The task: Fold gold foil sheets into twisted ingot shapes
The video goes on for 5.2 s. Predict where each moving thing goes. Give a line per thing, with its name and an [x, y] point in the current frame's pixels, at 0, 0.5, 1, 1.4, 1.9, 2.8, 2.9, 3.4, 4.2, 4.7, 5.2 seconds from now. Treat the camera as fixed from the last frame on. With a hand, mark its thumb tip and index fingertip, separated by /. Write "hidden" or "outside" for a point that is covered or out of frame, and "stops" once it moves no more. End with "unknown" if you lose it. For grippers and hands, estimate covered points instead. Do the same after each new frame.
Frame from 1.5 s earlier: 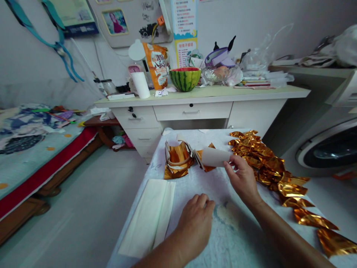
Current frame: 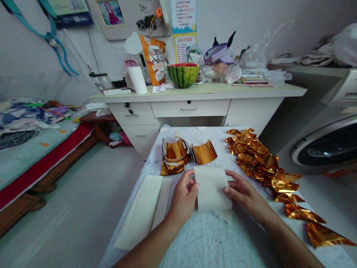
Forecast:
gold foil sheet with white back: [213, 188] [209, 197] [208, 199] [208, 197] [213, 201] [213, 197] [212, 196] [212, 200] [214, 200] [217, 201] [217, 202]
left hand: [198, 184]/[197, 174] [194, 191]/[196, 178] [194, 193]/[204, 193] [202, 194]/[206, 198] [203, 200]/[203, 206] [201, 194]/[200, 197] [200, 194]/[200, 197] [200, 197]/[199, 187] [202, 199]/[205, 188] [206, 196]/[202, 198] [205, 195]/[201, 202]
right hand: [223, 187]/[220, 174] [221, 199]/[220, 199] [232, 207]/[216, 202] [220, 205]/[222, 214] [221, 195]/[222, 204] [224, 202]/[223, 201] [226, 203]/[225, 202] [224, 196]/[222, 191] [222, 194]/[223, 186] [225, 191]/[229, 197] [227, 188]/[228, 195]

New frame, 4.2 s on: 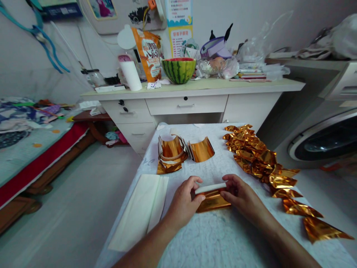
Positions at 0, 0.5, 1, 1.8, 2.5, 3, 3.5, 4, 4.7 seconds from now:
left hand: [200, 197]/[202, 185] [203, 193]/[200, 196] [203, 193]/[199, 200] [203, 193]/[200, 201] [203, 193]/[202, 198] [202, 192]/[202, 200] [198, 193]/[197, 198] [202, 195]/[207, 203] [209, 209]/[207, 199]
right hand: [220, 192]/[221, 183] [222, 188]/[227, 195] [225, 185]/[226, 192] [225, 186]/[226, 193] [225, 185]/[226, 193] [222, 185]/[223, 192] [219, 186]/[220, 191] [219, 187]/[222, 190] [214, 199]/[216, 194]

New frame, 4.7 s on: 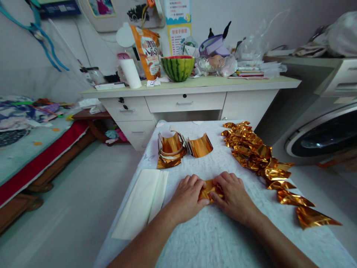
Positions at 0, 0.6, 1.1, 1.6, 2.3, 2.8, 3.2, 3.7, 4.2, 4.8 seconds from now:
left hand: [207, 201]/[205, 192] [204, 197]/[207, 192] [207, 207]/[213, 196] [222, 232]/[215, 198] [221, 232]/[218, 203] [214, 225]/[215, 209] [212, 220]/[215, 205] [199, 222]/[202, 209] [197, 218]/[201, 211] [205, 228]/[207, 207]
right hand: [212, 191]/[214, 187] [213, 190]/[214, 189] [218, 188]/[214, 187] [222, 184]/[215, 186] [222, 192]/[215, 189] [221, 194]/[216, 189] [213, 197]/[216, 189] [224, 195]/[219, 186] [229, 194]/[219, 185] [210, 200]/[219, 186]

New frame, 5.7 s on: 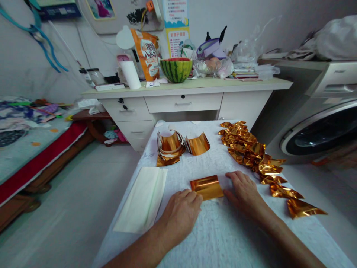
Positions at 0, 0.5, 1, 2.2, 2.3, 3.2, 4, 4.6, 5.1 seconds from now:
left hand: [198, 210]/[200, 206] [204, 205]/[202, 201] [204, 202]/[205, 199] [197, 191]/[197, 195] [197, 190]/[197, 195] [196, 191]/[195, 195] [194, 192]/[195, 193] [200, 199]/[203, 197] [197, 204]/[204, 195]
right hand: [228, 189]/[225, 177] [221, 200]/[209, 195] [216, 195]/[208, 192] [217, 185]/[217, 189] [217, 185]/[217, 189] [216, 186]/[219, 189] [216, 187]/[220, 188] [216, 185]/[217, 187] [215, 200]/[207, 199]

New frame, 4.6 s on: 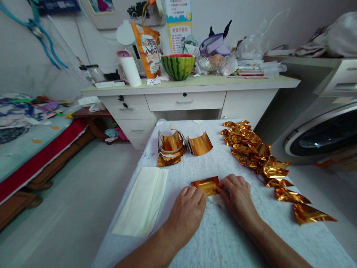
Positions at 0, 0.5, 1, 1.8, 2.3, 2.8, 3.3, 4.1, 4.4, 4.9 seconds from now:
gold foil sheet with white back: [206, 186] [205, 186] [205, 186] [204, 187] [205, 186] [203, 187] [203, 187] [201, 188] stops
left hand: [201, 201]/[205, 199] [198, 207]/[206, 197] [195, 210]/[206, 198] [191, 208]/[199, 199] [194, 199]/[195, 195] [195, 195]/[195, 199] [195, 194]/[195, 196] [195, 193]/[195, 194] [193, 195]/[193, 193] [191, 194]/[191, 190]
right hand: [218, 187]/[219, 189] [217, 203]/[209, 202] [217, 199]/[207, 197] [207, 216]/[199, 197] [209, 211]/[202, 197] [212, 191]/[210, 192] [212, 188]/[212, 192] [212, 188]/[209, 190] [211, 192]/[207, 195] [202, 192]/[205, 189]

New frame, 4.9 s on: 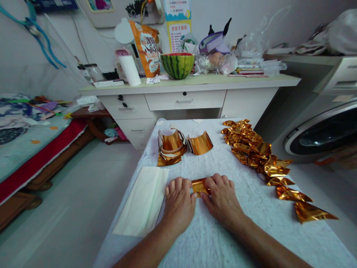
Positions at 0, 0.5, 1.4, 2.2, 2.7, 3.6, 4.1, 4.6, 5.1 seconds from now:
gold foil sheet with white back: [200, 186] [206, 187] [208, 186] [207, 186] [207, 181] [206, 174] [213, 185] [209, 189] [209, 189]
left hand: [192, 194]/[192, 189] [191, 194]/[191, 189] [196, 195]/[197, 191] [195, 184]/[193, 183] [209, 201]/[214, 184] [200, 179]/[201, 184] [201, 178]/[199, 180] [196, 187]/[202, 184] [198, 189]/[205, 184]
right hand: [203, 191]/[206, 188] [220, 188]/[217, 175] [221, 188]/[221, 185] [221, 184]/[222, 187] [219, 182]/[218, 184] [211, 198]/[203, 185] [222, 177]/[220, 178] [218, 181]/[221, 180] [220, 182]/[214, 182]

